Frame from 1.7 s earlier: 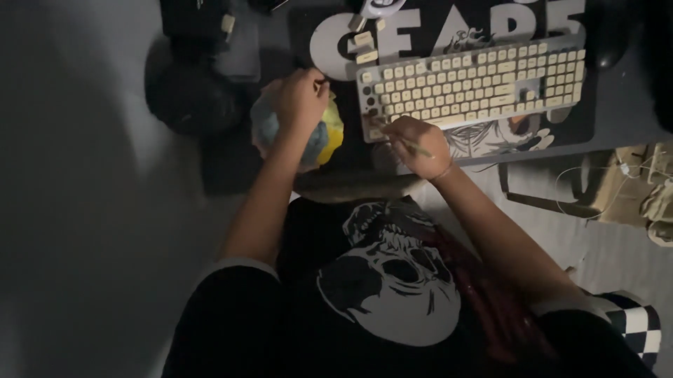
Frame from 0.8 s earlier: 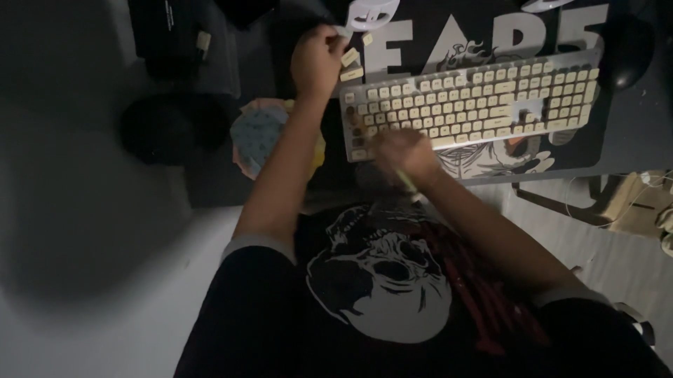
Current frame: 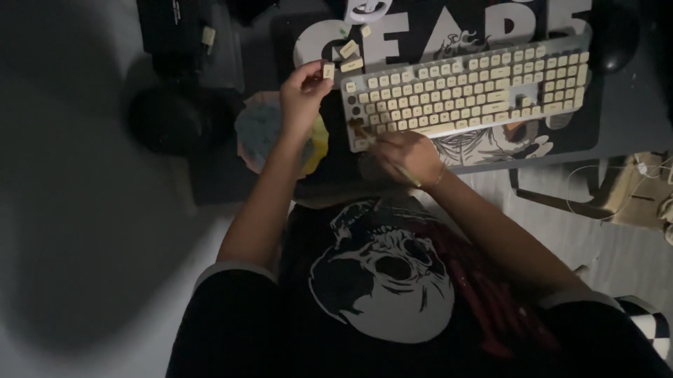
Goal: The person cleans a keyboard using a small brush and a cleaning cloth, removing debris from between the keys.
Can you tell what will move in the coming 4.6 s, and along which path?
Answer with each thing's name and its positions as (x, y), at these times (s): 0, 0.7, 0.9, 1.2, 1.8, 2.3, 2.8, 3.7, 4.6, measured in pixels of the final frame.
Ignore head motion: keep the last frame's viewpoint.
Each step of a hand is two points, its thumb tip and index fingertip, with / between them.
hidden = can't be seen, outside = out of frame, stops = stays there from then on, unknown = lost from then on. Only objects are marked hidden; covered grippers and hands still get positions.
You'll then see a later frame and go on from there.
small green-handled brush: (389, 158) (383, 137) (386, 144) (394, 140) (390, 154) (400, 147) (402, 153) (400, 155) (401, 163)
cream Tab keycap: (328, 71) (335, 30) (335, 28) (337, 28) hidden hidden hidden (345, 51) (345, 51)
left hand: (331, 81)/(325, 63) (329, 26)/(331, 21) (329, 25)/(330, 20) (328, 26)/(329, 19) (355, 35)/(353, 18) (355, 32)/(358, 23) (360, 40)/(356, 34) (355, 119)/(356, 94) (351, 111)/(348, 108)
right hand: (383, 151)/(374, 143) (371, 138)/(364, 129) (375, 140)/(370, 131) (384, 140)/(377, 129) (377, 147)/(371, 142) (392, 140)/(382, 136) (397, 156)/(386, 143) (395, 146)/(386, 137) (395, 162)/(386, 150)

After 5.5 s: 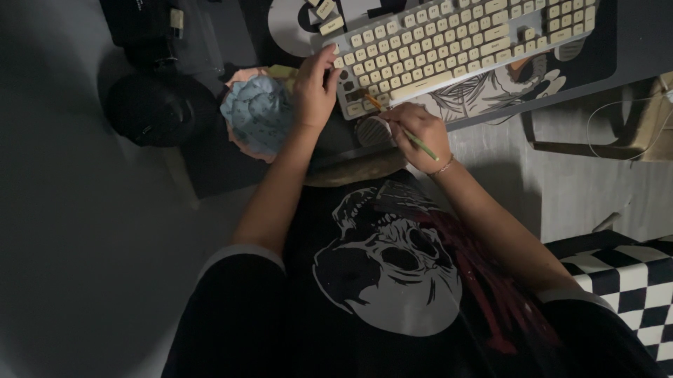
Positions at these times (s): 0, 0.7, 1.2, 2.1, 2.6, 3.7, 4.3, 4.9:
small square cream keycap: hidden (372, 77) (378, 74) (342, 77) (343, 72) (345, 67) stops
left hand: (339, 68)/(332, 46) (374, 80)/(362, 55) (375, 79)/(376, 58) (344, 83)/(343, 60) (342, 78)/(344, 57) (344, 75)/(346, 58) (345, 76)/(352, 68) (335, 90)/(339, 68)

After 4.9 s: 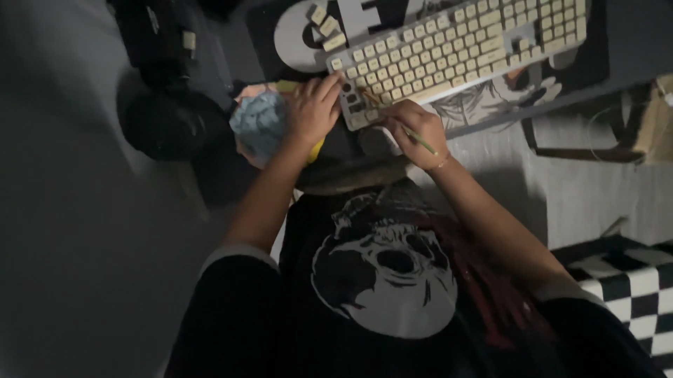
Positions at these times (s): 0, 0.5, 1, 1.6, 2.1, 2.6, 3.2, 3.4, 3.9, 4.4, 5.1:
small green-handled brush: (400, 124) (399, 125) (406, 124) (406, 128) (393, 136) (405, 120) (424, 120) (429, 109) (424, 97) (433, 84) (423, 95)
cream Tab keycap: (318, 15) (318, 15) (318, 25) (316, 73) (332, 88) (326, 80) (355, 68) (356, 70) (343, 63) (344, 93) (354, 92)
left hand: (335, 101)/(338, 79) (334, 101)/(333, 89) (314, 41)/(326, 17) (322, 80)/(323, 62) (333, 93)/(329, 70) (328, 82)/(319, 66) (345, 76)/(349, 63) (344, 73)/(351, 62) (336, 71)/(338, 54) (338, 100)/(337, 86) (349, 102)/(352, 92)
right hand: (391, 124)/(384, 114) (394, 123)/(383, 114) (398, 120)/(391, 117) (400, 129)/(391, 125) (389, 128)/(383, 123) (400, 114)/(396, 102) (409, 112)/(400, 103) (423, 104)/(412, 101) (422, 83)/(411, 86) (429, 81)/(419, 80) (417, 93)/(409, 90)

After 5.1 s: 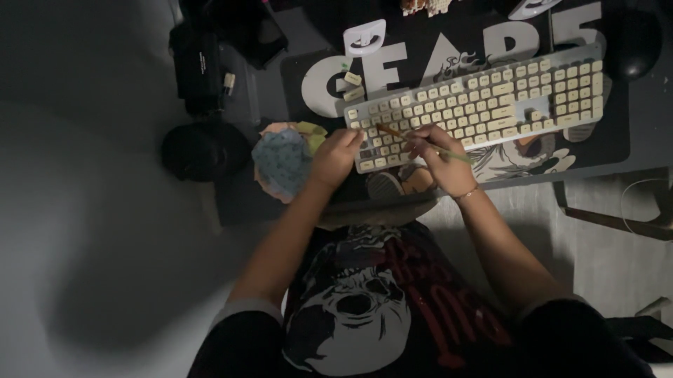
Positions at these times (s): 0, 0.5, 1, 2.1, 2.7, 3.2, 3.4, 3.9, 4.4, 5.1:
small green-handled brush: (424, 144) (420, 145) (424, 145) (433, 148) (425, 147) (422, 156) (424, 165) (437, 156) (435, 169) (435, 149)
cream Caps Lock keycap: (352, 79) (352, 79) (352, 79) (340, 94) (360, 143) (367, 140) (363, 142) (368, 126) (368, 128) (353, 139)
left hand: (359, 143)/(362, 135) (357, 152)/(359, 145) (348, 154)/(354, 138) (342, 107)/(341, 91) (360, 150)/(361, 141) (370, 146)/(365, 131) (366, 147)/(361, 134) (363, 134)/(372, 127) (360, 133)/(372, 126) (351, 145)/(352, 134)
right hand: (418, 142)/(411, 138) (415, 143)/(408, 138) (418, 145)/(412, 140) (425, 143)/(419, 140) (419, 145)/(414, 141) (415, 150)/(407, 150) (412, 155)/(405, 155) (433, 146)/(421, 147) (422, 157)/(413, 160) (429, 138)/(420, 143)

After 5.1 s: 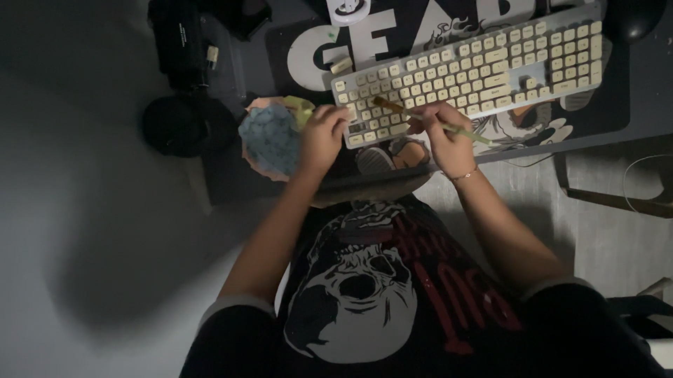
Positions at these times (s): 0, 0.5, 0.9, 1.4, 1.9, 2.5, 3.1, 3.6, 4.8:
small green-handled brush: (433, 122) (434, 123) (434, 122) (428, 119) (433, 120) (422, 130) (407, 130) (415, 127) (406, 138)
long cream Shift keycap: (341, 65) (341, 65) (341, 65) (341, 65) (340, 65) (345, 81) (353, 109) (353, 112) (340, 102)
left hand: (345, 122)/(345, 110) (352, 125)/(353, 114) (348, 126)/(352, 118) (352, 132)/(353, 122) (332, 81)/(330, 66) (343, 90)/(343, 70) (357, 122)/(352, 94) (361, 127)/(357, 92) (341, 105)/(350, 89)
right hand: (427, 111)/(417, 116) (427, 112)/(417, 116) (427, 112)/(418, 115) (423, 111)/(413, 114) (431, 113)/(423, 116) (415, 126)/(408, 122) (396, 125)/(393, 127) (401, 125)/(395, 126) (396, 129)/(388, 134)

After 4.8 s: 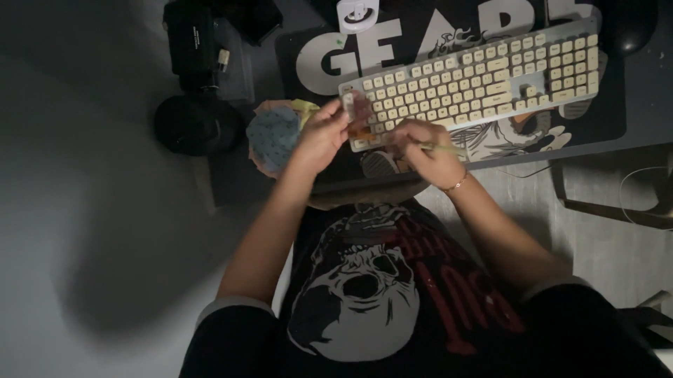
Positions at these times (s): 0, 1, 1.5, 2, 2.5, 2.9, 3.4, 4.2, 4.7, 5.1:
small green-handled brush: (412, 144) (444, 117) (435, 126) (396, 136) (427, 118) (428, 120) (423, 121) (423, 134) (410, 141) (410, 156)
long cream Shift keycap: (349, 107) (365, 131) (360, 134) (333, 115) (363, 129) stops
left hand: (349, 111)/(357, 96) (363, 138)/(366, 127) (359, 140)/(360, 133) (334, 124)/(328, 112) (357, 136)/(362, 125) (357, 139)/(363, 131) (359, 136)/(360, 133) (358, 152)/(352, 146) (361, 149)/(351, 141) (360, 147)/(352, 139)
right hand: (402, 135)/(394, 140) (443, 108)/(431, 115) (429, 121)/(417, 123) (384, 134)/(381, 131) (422, 114)/(413, 115) (422, 112)/(414, 118) (417, 115)/(409, 118) (420, 134)/(415, 130) (405, 140)/(398, 138) (404, 149)/(401, 151)

